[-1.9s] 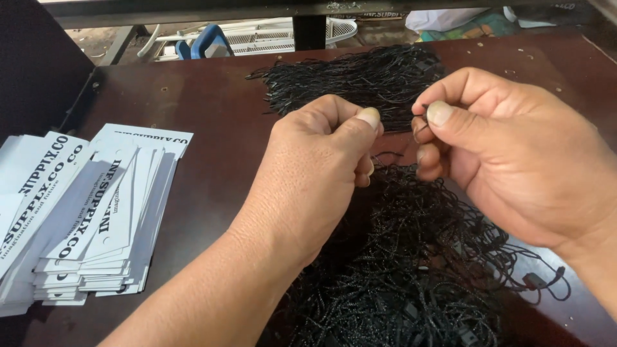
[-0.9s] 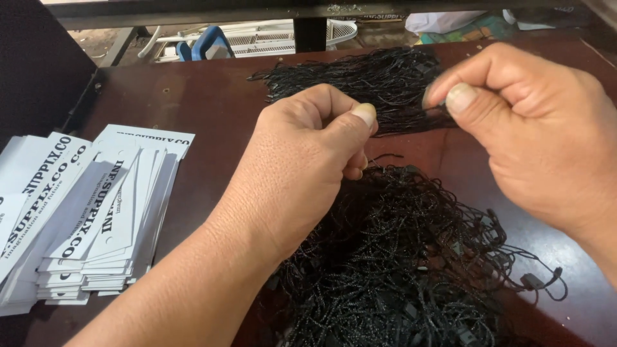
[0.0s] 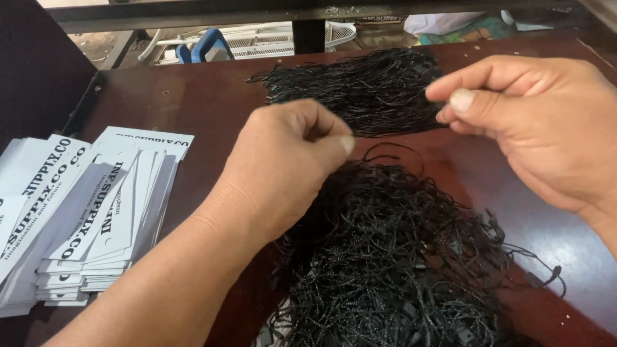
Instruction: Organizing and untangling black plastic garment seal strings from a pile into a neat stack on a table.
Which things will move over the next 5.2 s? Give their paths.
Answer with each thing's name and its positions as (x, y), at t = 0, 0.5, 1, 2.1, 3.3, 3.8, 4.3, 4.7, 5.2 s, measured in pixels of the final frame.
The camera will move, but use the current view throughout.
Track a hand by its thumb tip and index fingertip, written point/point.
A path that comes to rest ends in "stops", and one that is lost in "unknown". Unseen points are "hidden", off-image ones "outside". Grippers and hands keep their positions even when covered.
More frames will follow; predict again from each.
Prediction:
black seal string: (395, 120) (383, 90) (371, 81) (364, 77) (357, 79) hidden hidden hidden hidden
left hand: (345, 138)/(346, 156) (296, 96)/(285, 109) (323, 58)/(325, 86) (273, 81)/(270, 99) (270, 86)/(271, 100) (270, 92)/(280, 89) (358, 177)/(351, 184) (367, 201)/(352, 210) (371, 185)/(366, 182)
right hand: (446, 105)/(433, 95) (483, 79)/(484, 84) (418, 99)/(407, 103) (454, 71)/(457, 71) (439, 69)/(438, 72) (464, 82)/(456, 71) (411, 180)/(398, 174) (441, 153)/(441, 162) (436, 161)/(422, 160)

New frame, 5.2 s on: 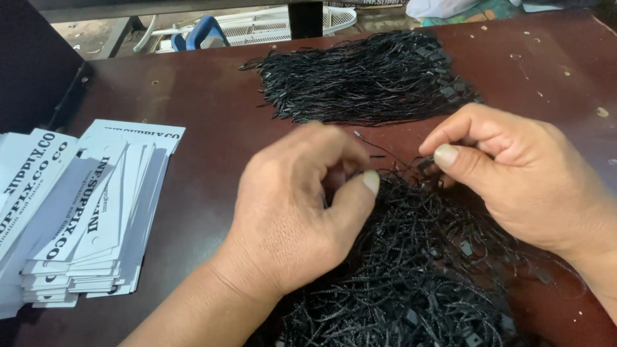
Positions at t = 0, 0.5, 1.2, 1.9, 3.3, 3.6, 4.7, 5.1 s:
black seal string: (416, 169) (416, 162) (436, 129) (464, 57) (365, 62) (365, 67) hidden hidden
left hand: (369, 181)/(363, 177) (411, 168)/(393, 137) (407, 167)/(413, 153) (353, 111)/(366, 136) (275, 72)/(276, 91) (278, 78)/(279, 93) (320, 169)/(312, 186) (314, 173)/(307, 190)
right hand: (439, 153)/(423, 152) (419, 149)/(430, 142) (468, 105)/(465, 87) (574, 7)/outside (447, 55)/(446, 57) (448, 58)/(444, 62) (425, 161)/(420, 168) (425, 162)/(421, 168)

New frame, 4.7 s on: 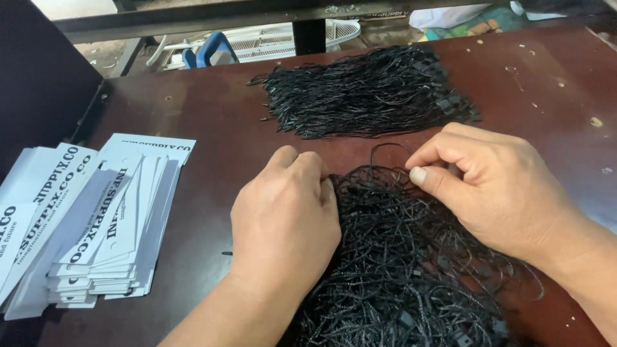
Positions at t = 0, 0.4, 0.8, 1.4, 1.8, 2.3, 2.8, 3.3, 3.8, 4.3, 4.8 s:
black seal string: hidden hidden hidden hidden hidden hidden (393, 168) (421, 116) (396, 96) (420, 112) (369, 77)
left hand: (318, 178)/(311, 194) (313, 182)/(307, 197) (320, 183)/(314, 188) (315, 195)/(329, 189) (321, 198)/(336, 192) (365, 160)/(377, 142) (377, 168)/(386, 166) (410, 146)/(407, 186) (310, 124)/(311, 155) (354, 147)/(315, 186) (273, 88)/(274, 116)
right hand: (418, 169)/(414, 176) (418, 170)/(415, 176) (417, 171)/(415, 177) (416, 170)/(413, 174) (417, 170)/(414, 172) (416, 162)/(408, 145) (402, 167)/(404, 170) (448, 86)/(455, 94) (485, 77)/(485, 71) (497, 75)/(497, 80) (462, 59)/(469, 66)

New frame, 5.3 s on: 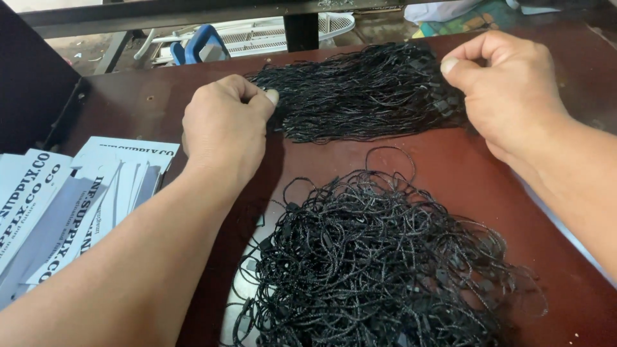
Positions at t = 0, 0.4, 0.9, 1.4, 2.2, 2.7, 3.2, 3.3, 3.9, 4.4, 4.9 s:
left hand: (269, 93)/(263, 116) (269, 95)/(267, 114) (249, 94)/(259, 95) (323, 194)/(317, 211) (316, 188)/(309, 209) (318, 190)/(314, 204) (318, 193)/(317, 204) (319, 193)/(317, 204) (347, 206)/(337, 208) (376, 192)/(373, 182) (385, 174)/(385, 168)
right hand: (450, 67)/(446, 68) (445, 73)/(438, 77) (474, 65)/(468, 51) (411, 200)/(401, 193) (421, 220)/(412, 206) (455, 179)/(436, 182) (426, 208)/(425, 203) (433, 200)/(431, 195) (449, 180)/(448, 185) (516, 165)/(460, 154) (432, 193)/(426, 184)

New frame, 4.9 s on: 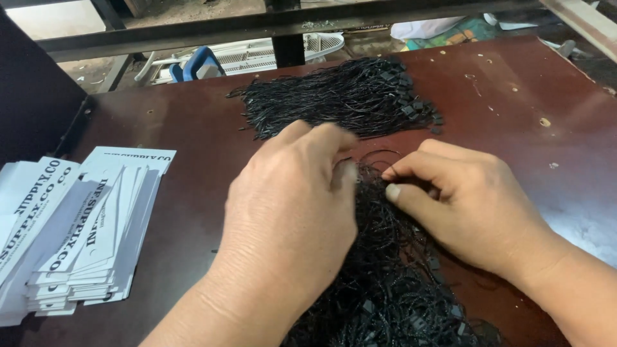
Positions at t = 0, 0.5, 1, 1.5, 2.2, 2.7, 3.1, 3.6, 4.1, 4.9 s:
black seal string: hidden hidden hidden hidden hidden hidden (362, 175) (367, 173) (394, 157) (397, 142)
left hand: (345, 167)/(347, 163) (314, 180)/(306, 187) (268, 218)/(279, 213) (279, 234)/(291, 224) (287, 226)/(309, 210) (316, 181)/(308, 188) (342, 169)/(351, 170) (353, 174)/(364, 164) (336, 174)/(349, 155) (369, 169)/(369, 134)
right hand: (393, 185)/(390, 179) (404, 176)/(396, 174) (427, 164)/(413, 166) (426, 166)/(412, 169) (420, 171)/(407, 172) (417, 168)/(408, 165) (397, 153)/(386, 134) (376, 175)/(364, 165) (413, 148)/(413, 151) (425, 137)/(416, 126)

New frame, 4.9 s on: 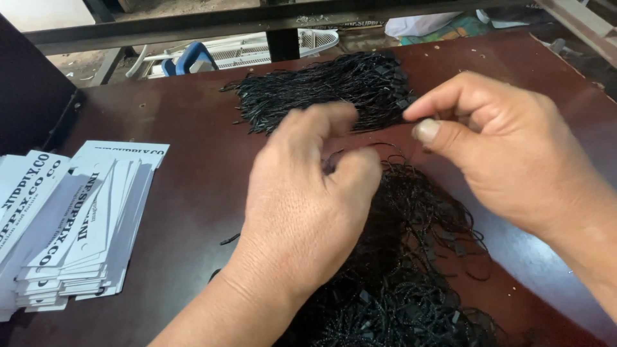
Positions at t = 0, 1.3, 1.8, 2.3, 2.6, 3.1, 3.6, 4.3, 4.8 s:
black seal string: (390, 135) (347, 91) (337, 91) (333, 93) (332, 93) hidden hidden hidden hidden
black seal string: hidden hidden hidden hidden hidden hidden hidden (364, 172) (343, 178)
left hand: (363, 160)/(362, 127) (266, 100)/(261, 120) (255, 105)/(260, 113) (253, 106)/(259, 110) (249, 108)/(257, 111) (341, 173)/(330, 185) (329, 208)/(344, 191) (335, 186)/(355, 173) (342, 167)/(339, 152)
right hand: (418, 129)/(409, 119) (429, 80)/(424, 82) (415, 76)/(412, 81) (409, 78)/(405, 81) (411, 78)/(405, 78) (395, 170)/(385, 164) (397, 174)/(395, 176) (395, 160)/(388, 155) (350, 181)/(346, 174)

